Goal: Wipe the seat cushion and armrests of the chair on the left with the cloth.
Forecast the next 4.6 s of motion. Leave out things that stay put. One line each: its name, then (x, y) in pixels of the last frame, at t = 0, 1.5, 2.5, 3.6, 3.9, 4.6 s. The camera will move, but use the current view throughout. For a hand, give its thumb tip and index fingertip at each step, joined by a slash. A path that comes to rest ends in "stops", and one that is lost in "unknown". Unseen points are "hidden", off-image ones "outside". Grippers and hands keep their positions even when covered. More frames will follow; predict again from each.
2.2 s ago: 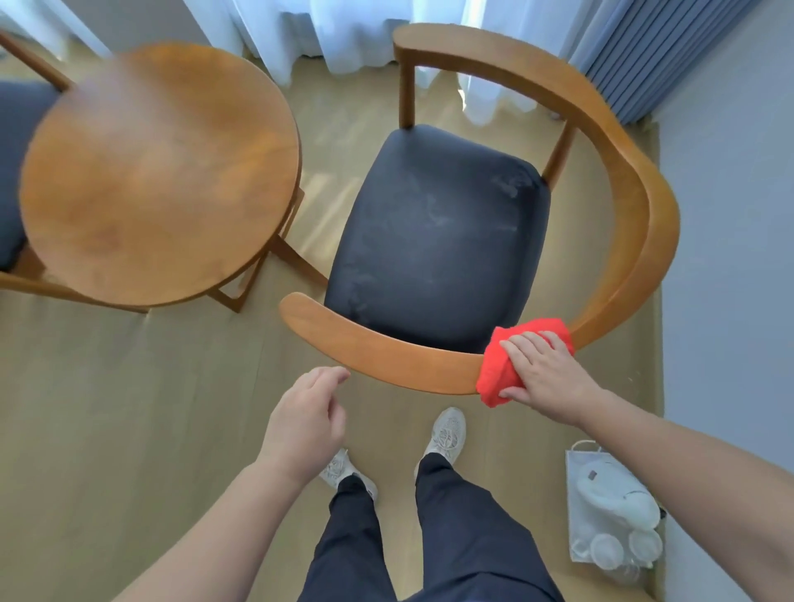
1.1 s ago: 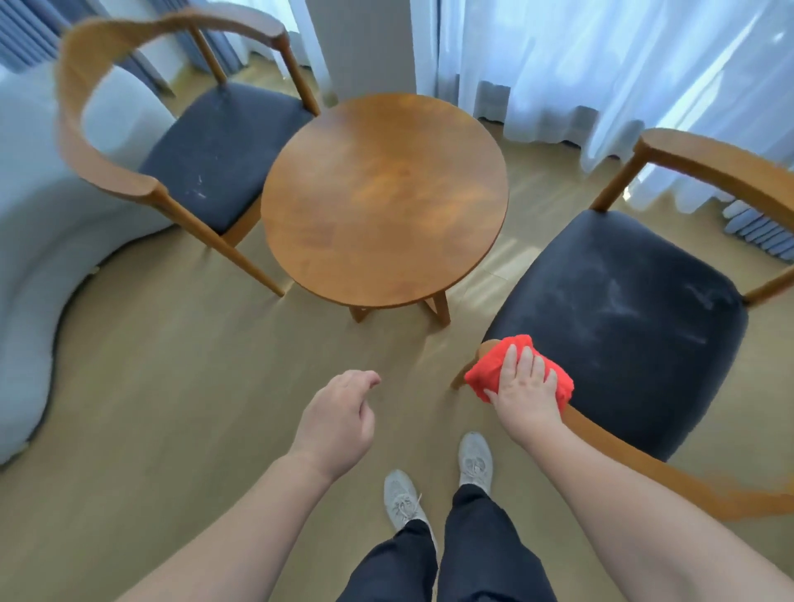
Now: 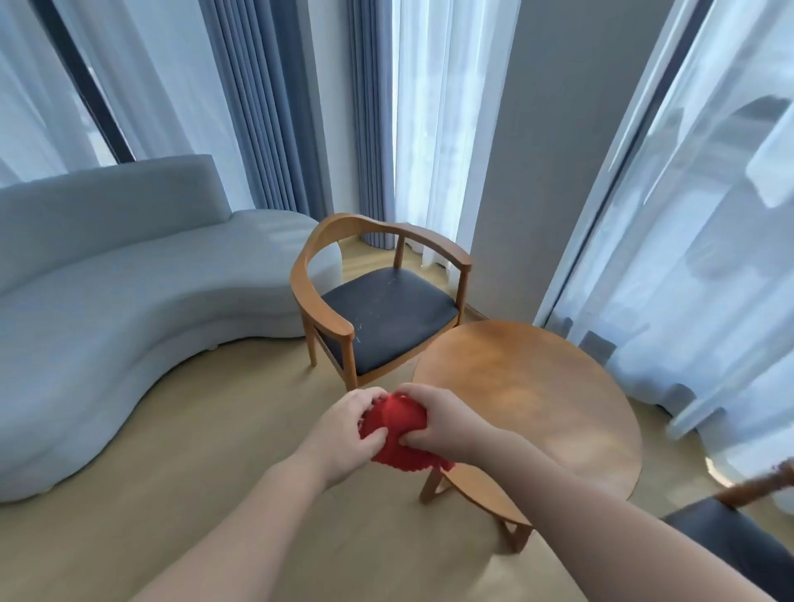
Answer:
red cloth: (401, 432) (356, 250) (364, 278) (328, 298) (349, 287) (333, 299)
left hand: (387, 432)/(392, 395) (348, 243)/(356, 233) (306, 272)/(303, 266) stops
right hand: (394, 433)/(384, 395) (360, 256)/(359, 240) (371, 280)/(367, 271) (326, 303)/(314, 299) (351, 291)/(341, 289) (326, 304)/(316, 300)

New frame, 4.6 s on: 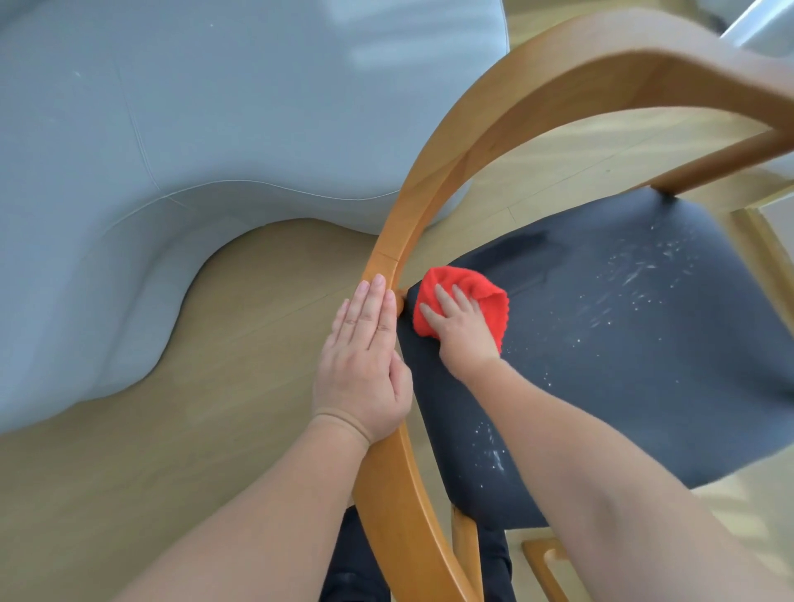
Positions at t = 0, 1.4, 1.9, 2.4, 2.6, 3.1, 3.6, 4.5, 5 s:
red cloth: (464, 305) (537, 302) (449, 368) (445, 380) (446, 382) (524, 346) (535, 369) (505, 418) (605, 379)
left hand: (391, 347)/(386, 290) (406, 361)/(411, 321) (402, 360)/(414, 335) (413, 432)/(398, 367) (412, 437)/(395, 370) (411, 438)/(402, 374) (415, 443)/(414, 380) (438, 466)/(441, 444) (446, 474)/(441, 464)
right hand: (445, 323)/(421, 295) (537, 347)/(516, 301) (447, 411)/(423, 381) (433, 429)/(413, 394) (422, 432)/(413, 395) (552, 389)/(522, 370) (517, 398)/(511, 389) (524, 462)/(503, 450) (603, 425)/(583, 388)

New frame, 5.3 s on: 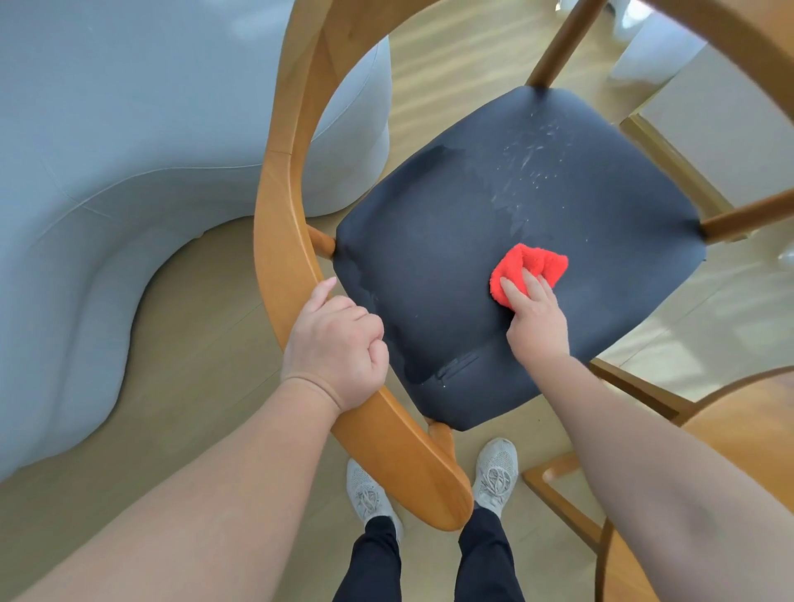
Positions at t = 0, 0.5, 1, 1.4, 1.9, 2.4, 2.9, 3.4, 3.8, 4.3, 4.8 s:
red cloth: (526, 272) (436, 384) (489, 361) (584, 300) (497, 394) (506, 376) (521, 366) (545, 342) (643, 252) (673, 204) (591, 258)
left hand: (374, 326)/(372, 348) (372, 327)/(371, 346) (369, 325)/(367, 346) (373, 324)/(369, 345) (373, 323)/(372, 342) (383, 324)/(379, 329) (443, 283)/(448, 277) (480, 268)/(490, 263) (495, 275)/(512, 261) (476, 283)/(499, 263) (466, 275)/(486, 255)
right hand: (525, 316)/(502, 281) (452, 446)/(423, 424) (522, 403)/(492, 392) (582, 348)/(563, 309) (476, 438)/(468, 398) (495, 428)/(487, 385) (490, 383)/(516, 346) (537, 382)/(546, 331) (648, 273)/(649, 237) (681, 224)/(686, 180) (603, 287)/(592, 253)

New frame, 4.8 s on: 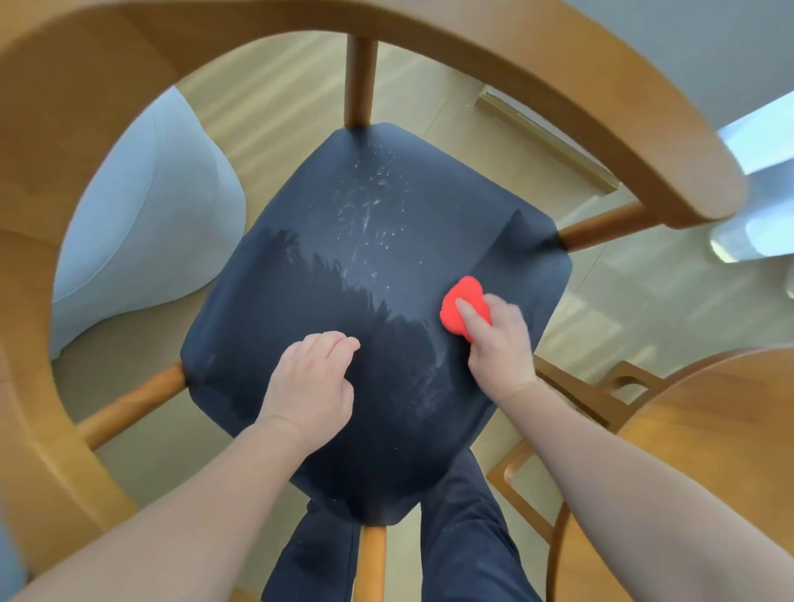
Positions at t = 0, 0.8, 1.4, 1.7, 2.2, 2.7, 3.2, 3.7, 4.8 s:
red cloth: (464, 308) (425, 343) (470, 204) (486, 165) (456, 193) (358, 334) (344, 279) (394, 175) (323, 211)
left hand: (331, 387)/(348, 354) (313, 388)/(330, 354) (303, 373)/(316, 339) (293, 382)/(307, 346) (303, 375)/(316, 338) (289, 369)/(302, 333) (278, 373)/(288, 337) (278, 361)/(288, 325) (257, 361)/(269, 327)
right hand: (484, 336)/(463, 303) (445, 360)/(411, 347) (476, 218)/(464, 197) (484, 161)/(487, 148) (452, 212)/(449, 186) (378, 361)/(339, 339) (371, 290)/(329, 274) (407, 185)/(387, 159) (323, 236)/(306, 218)

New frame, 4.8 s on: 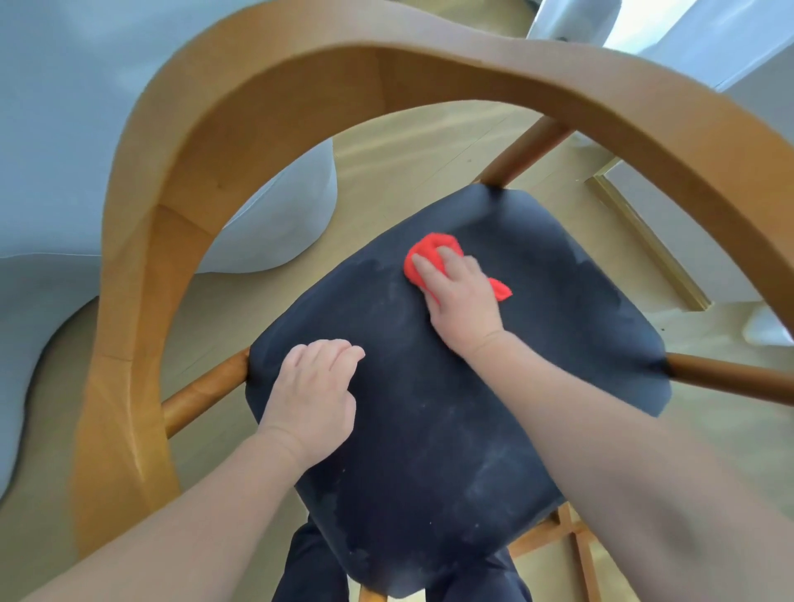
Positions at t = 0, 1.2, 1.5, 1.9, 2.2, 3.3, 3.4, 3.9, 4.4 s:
red cloth: (438, 261) (502, 205) (518, 217) (409, 357) (417, 390) (413, 369) (411, 360) (376, 416) (562, 362)
left hand: (335, 393)/(353, 359) (318, 381)/(335, 355) (321, 392)/(339, 361) (307, 383)/(327, 351) (366, 411)/(367, 360) (320, 382)/(346, 349) (316, 394)/(343, 363) (286, 484)/(294, 472) (336, 461)/(346, 452)
right hand: (430, 284)/(418, 261) (509, 220)/(501, 214) (506, 236)/(494, 218) (404, 400)/(372, 385) (413, 376)/(431, 364) (380, 393)/(410, 330) (360, 384)/(392, 316) (373, 463)/(346, 419) (553, 395)/(543, 352)

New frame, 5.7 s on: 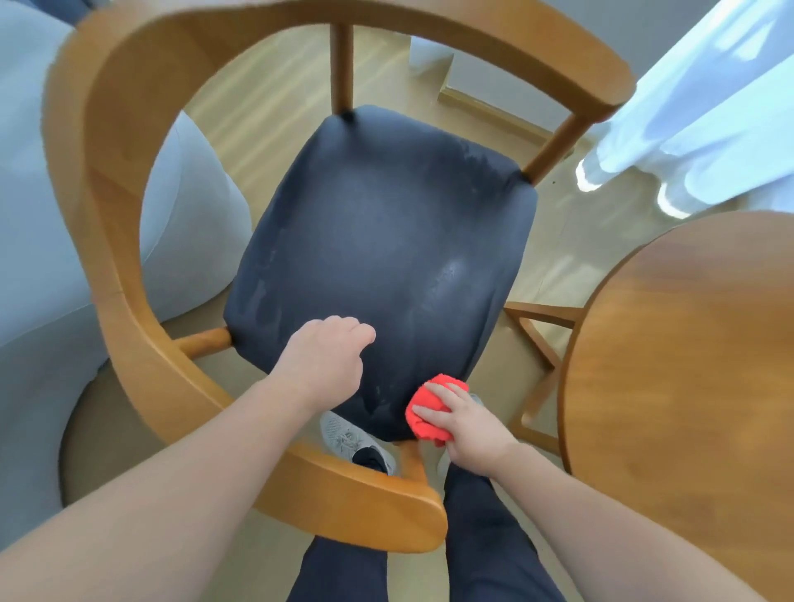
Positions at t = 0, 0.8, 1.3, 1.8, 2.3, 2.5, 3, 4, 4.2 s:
red cloth: (435, 407) (455, 385) (419, 480) (412, 517) (382, 526) (380, 515) (354, 522) (249, 469) (235, 457)
left hand: (344, 351)/(364, 340) (246, 502)/(224, 417) outside/(244, 531) outside/(254, 565) outside/(245, 591) outside/(230, 577) outside/(212, 556) outside/(156, 554) outside/(148, 553)
right hand: (438, 429)/(411, 399) (446, 396)/(431, 392) (428, 480)/(396, 462) (439, 523)/(408, 509) (371, 564)/(392, 515) (352, 562)/(368, 436) (304, 518)/(331, 428) (221, 486)/(240, 376) (194, 472)/(236, 369)

